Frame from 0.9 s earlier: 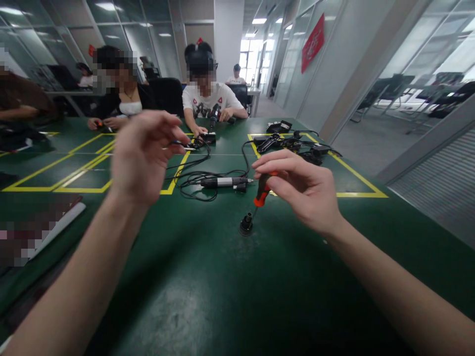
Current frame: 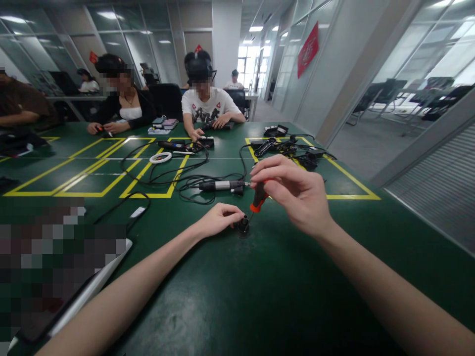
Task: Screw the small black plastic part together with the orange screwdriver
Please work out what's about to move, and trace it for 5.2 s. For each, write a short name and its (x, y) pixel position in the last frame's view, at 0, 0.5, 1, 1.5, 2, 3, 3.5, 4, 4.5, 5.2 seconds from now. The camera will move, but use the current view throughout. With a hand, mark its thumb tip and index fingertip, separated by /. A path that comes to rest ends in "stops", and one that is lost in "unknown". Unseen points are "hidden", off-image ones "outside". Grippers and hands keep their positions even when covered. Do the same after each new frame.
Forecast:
orange and black screwdriver: (258, 200) (258, 199) (259, 199) (264, 193) (265, 195) (267, 191) (268, 192) (265, 190) (264, 193) (267, 194)
left hand: (248, 216)/(247, 224) (248, 217)/(246, 224) (247, 218)/(246, 224) (249, 219)/(245, 225) (249, 219)/(246, 225) (244, 203)/(245, 224) (247, 217)/(243, 226) (248, 218)/(243, 227) (242, 203)/(238, 224) (228, 193)/(233, 213)
right hand: (264, 180)/(252, 185) (258, 181)/(249, 181) (263, 178)/(251, 179) (270, 171)/(268, 181) (271, 171)/(268, 186) (277, 165)/(268, 184) (276, 171)/(267, 186) (271, 171)/(262, 188) (270, 173)/(262, 191) (272, 168)/(259, 202)

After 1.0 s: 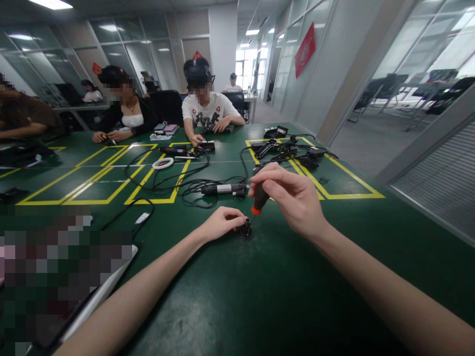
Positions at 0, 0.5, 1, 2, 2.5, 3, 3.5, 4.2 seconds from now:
orange and black screwdriver: (259, 203) (264, 197) (265, 199) (267, 195) (268, 195) (264, 194) (264, 197) (267, 198)
left hand: (250, 221)/(249, 227) (251, 222)/(248, 227) (252, 222)/(249, 227) (246, 206)/(248, 227) (250, 220)/(245, 229) (250, 221)/(246, 230) (244, 207)/(240, 227) (229, 196)/(235, 216)
right hand: (263, 182)/(250, 184) (268, 175)/(267, 185) (270, 175)/(267, 189) (275, 169)/(268, 188) (275, 175)/(267, 190) (270, 175)/(262, 192) (269, 178)/(262, 195) (271, 172)/(259, 206)

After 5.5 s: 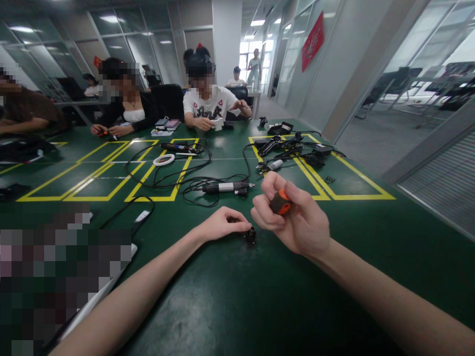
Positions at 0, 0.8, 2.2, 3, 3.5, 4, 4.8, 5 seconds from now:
right hand: (285, 178)/(275, 203) (278, 170)/(274, 205) (285, 173)/(280, 200) (278, 176)/(272, 207) (275, 179)/(267, 198) (279, 181)/(272, 200) (276, 172)/(270, 202) (280, 180)/(271, 201)

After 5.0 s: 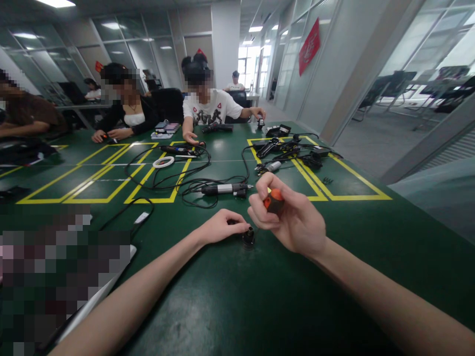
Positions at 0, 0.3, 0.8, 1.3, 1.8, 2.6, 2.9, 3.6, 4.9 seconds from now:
orange and black screwdriver: (271, 203) (272, 199) (278, 194) (270, 209) (280, 208) (274, 202) (278, 205) (273, 207) (269, 202)
right hand: (276, 180)/(268, 201) (270, 175)/(268, 206) (274, 178)/(275, 204) (273, 186)/(268, 206) (285, 178)/(276, 211) (275, 174)/(269, 210) (284, 178)/(274, 205) (277, 187)/(271, 207) (273, 177)/(266, 200)

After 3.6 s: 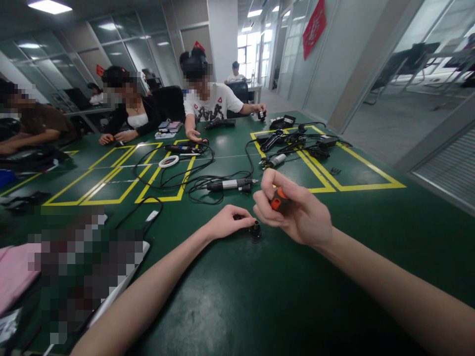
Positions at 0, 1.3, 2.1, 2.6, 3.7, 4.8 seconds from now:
orange and black screwdriver: (277, 201) (273, 197) (279, 191) (273, 192) (271, 196) (271, 199)
right hand: (280, 181)/(275, 201) (276, 171)/(270, 195) (285, 161)/(273, 194) (277, 170)/(267, 195) (275, 175)/(266, 199) (275, 178)/(269, 199)

